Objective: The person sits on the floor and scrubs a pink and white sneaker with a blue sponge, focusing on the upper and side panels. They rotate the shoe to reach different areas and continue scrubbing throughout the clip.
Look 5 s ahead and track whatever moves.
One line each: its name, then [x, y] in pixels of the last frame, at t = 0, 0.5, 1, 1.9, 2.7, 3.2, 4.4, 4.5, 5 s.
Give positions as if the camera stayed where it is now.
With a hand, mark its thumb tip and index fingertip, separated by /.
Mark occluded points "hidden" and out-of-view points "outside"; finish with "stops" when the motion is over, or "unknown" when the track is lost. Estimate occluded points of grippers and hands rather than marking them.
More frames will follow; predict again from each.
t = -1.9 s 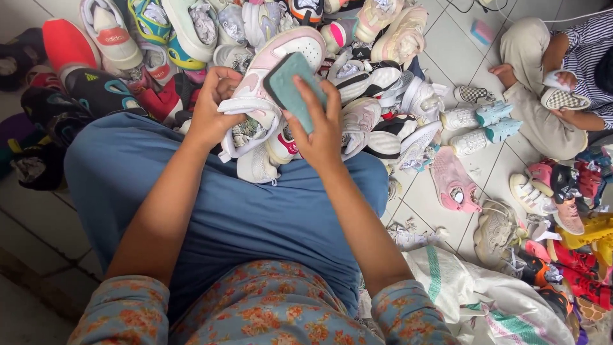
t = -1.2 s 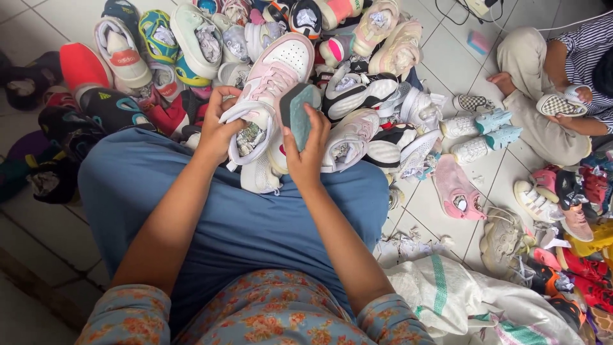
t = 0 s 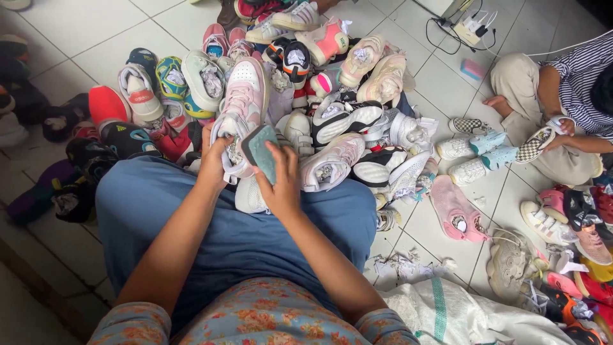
pink and white sneaker: [240, 115] [240, 122] [251, 134] [238, 152] [251, 85] [226, 94] [226, 90] [222, 86] [232, 87]
blue sponge with pink back: [262, 151] [276, 142] [274, 151] [273, 151] [273, 103] [273, 107] [271, 101] [259, 116] [287, 105]
left hand: [232, 139]/[223, 126] [233, 138]/[224, 132] [242, 145]/[235, 140] [262, 184]/[252, 168] [234, 73]/[240, 84] [192, 77]/[199, 90] [191, 82]/[198, 89] [190, 80]/[197, 88] [194, 82]/[203, 87]
right hand: [256, 169]/[268, 143] [269, 155]/[286, 129] [268, 160]/[279, 142] [267, 160]/[281, 141] [262, 120]/[279, 89] [264, 120]/[280, 95] [262, 115]/[276, 89] [253, 134]/[262, 105] [278, 117]/[293, 93]

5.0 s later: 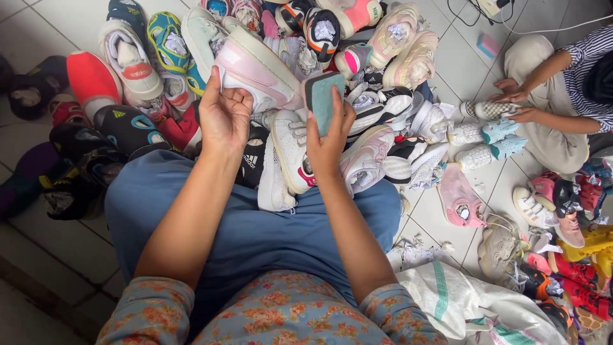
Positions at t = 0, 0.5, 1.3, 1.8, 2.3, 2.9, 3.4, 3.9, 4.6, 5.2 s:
pink and white sneaker: [259, 75] [274, 85] [303, 99] [313, 107] [319, 110] [331, 128] [327, 129] [317, 106] [308, 120] [303, 118]
blue sponge with pink back: [324, 102] [308, 104] [344, 99] [347, 95] [364, 100] [356, 115] [359, 115] [357, 114] [342, 110] [343, 97]
left hand: [214, 67]/[223, 72] [278, 96]/[270, 92] [315, 158]/[302, 159] [325, 176]/[308, 171] [317, 176]/[319, 177] [322, 196]/[326, 175] [320, 142]/[309, 127] [296, 123]/[296, 96] [286, 137]/[299, 102] [280, 134]/[289, 102]
right hand: [311, 114]/[334, 89] [295, 126]/[314, 91] [341, 117]/[350, 82] [342, 112]/[354, 77] [374, 101]/[361, 103] [370, 119]/[355, 115] [371, 118]/[356, 113] [347, 133]/[381, 99] [333, 132]/[342, 98] [337, 123]/[347, 82]

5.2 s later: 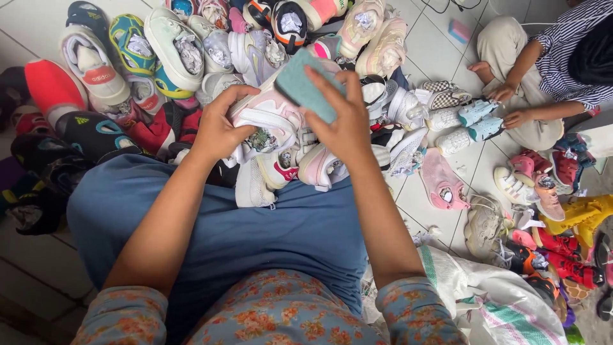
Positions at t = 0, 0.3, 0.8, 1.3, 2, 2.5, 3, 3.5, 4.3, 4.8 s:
pink and white sneaker: [273, 110] [281, 104] [280, 99] [284, 95] [278, 90] [273, 86] [268, 88] [255, 75] [279, 86] [279, 85]
pink and white sneaker: [322, 165] [322, 165] [322, 165] [322, 165] [322, 165] [322, 165] [322, 165] [322, 165] [322, 165] [334, 114]
blue sponge with pink back: [309, 85] [330, 90] [337, 93] [310, 104] [317, 104] [288, 119] [295, 123] [286, 130] [317, 180] [309, 161]
left hand: [252, 128]/[257, 95] [258, 126]/[259, 94] [257, 118]/[253, 89] [252, 115]/[250, 99] [250, 113]/[248, 102] [247, 109]/[242, 91] [247, 110]/[250, 103] [236, 98]/[244, 96] [261, 89]/[253, 82] [290, 120]/[302, 109]
right hand: [307, 113]/[311, 70] [323, 113]/[336, 77] [327, 110]/[347, 83] [299, 121]/[321, 92] [304, 118]/[327, 93] [279, 138]/[297, 110] [285, 140]/[302, 113] [279, 148]/[296, 117] [312, 191]/[319, 166] [310, 186]/[326, 141]

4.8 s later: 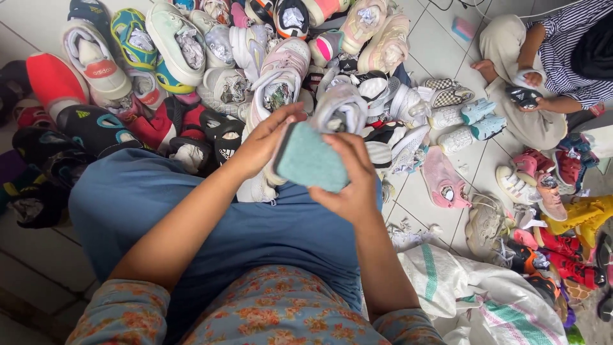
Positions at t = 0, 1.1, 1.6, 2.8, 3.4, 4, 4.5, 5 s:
pink and white sneaker: [335, 110] [274, 100] [271, 87] [271, 92] [274, 86] [272, 98] [277, 95] [279, 96]
blue sponge with pink back: [310, 158] [319, 68] [332, 75] [344, 58] [328, 87] [339, 56] [322, 80] [335, 84]
left hand: [291, 117]/[304, 107] [253, 123]/[262, 86] [235, 118]/[252, 80] [240, 122]/[253, 81] [240, 115]/[256, 77] [243, 126]/[258, 85] [245, 124]/[261, 85] [247, 121]/[264, 88]
right hand: [311, 184]/[327, 138] [315, 94]/[322, 54] [327, 96]/[353, 61] [335, 79]/[355, 42] [318, 101]/[344, 72] [331, 79]/[347, 41] [315, 103]/[337, 65] [324, 101]/[349, 71]

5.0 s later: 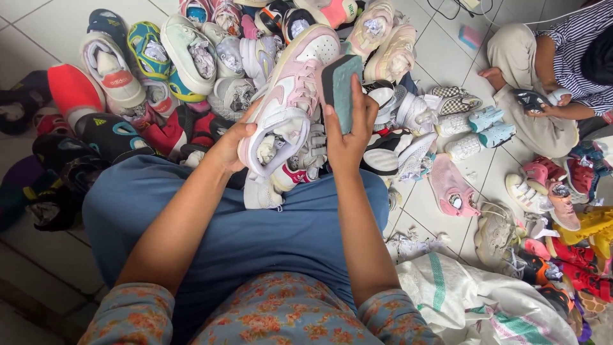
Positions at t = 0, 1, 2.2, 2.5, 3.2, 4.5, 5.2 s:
pink and white sneaker: [287, 103] [288, 120] [289, 92] [287, 97] [332, 119] [331, 127] [309, 124]
blue sponge with pink back: [342, 92] [336, 55] [340, 103] [338, 101] [373, 124] [390, 138] [357, 122]
left hand: [256, 127]/[272, 95] [264, 142]/[274, 101] [247, 127]/[267, 88] [253, 127]/[270, 89] [308, 163]/[306, 109] [316, 162]/[302, 109] [278, 134]/[289, 117]
right hand: [331, 108]/[356, 79] [334, 82]/[331, 37] [333, 119]/[355, 92] [329, 117]/[354, 88] [380, 127]/[359, 116] [407, 152]/[376, 126] [348, 134]/[373, 110]

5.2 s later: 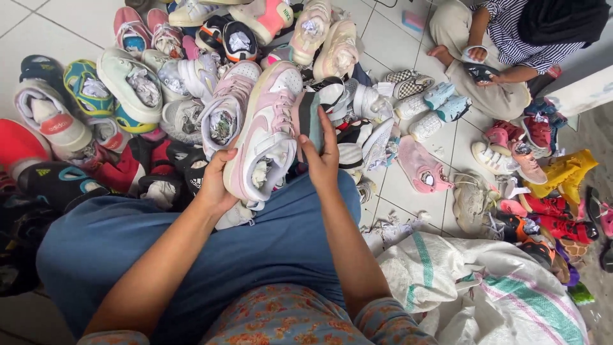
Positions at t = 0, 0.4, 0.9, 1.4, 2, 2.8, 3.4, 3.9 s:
blue sponge with pink back: [308, 123] [303, 126] [293, 130] [307, 107] [306, 88] [313, 132] [315, 158] [315, 173]
left hand: [235, 148]/[245, 129] [233, 144]/[247, 131] [226, 145]/[252, 141] [229, 139]/[244, 129] [234, 144]/[242, 130] [237, 142]/[251, 132] [238, 163]/[266, 161] [246, 163]/[270, 156]
right hand: [302, 136]/[321, 108] [294, 138]/[316, 110] [282, 143]/[305, 114] [304, 122]/[317, 93] [303, 108]/[311, 71] [306, 143]/[324, 117] [310, 167]/[328, 142] [309, 182]/[329, 154]

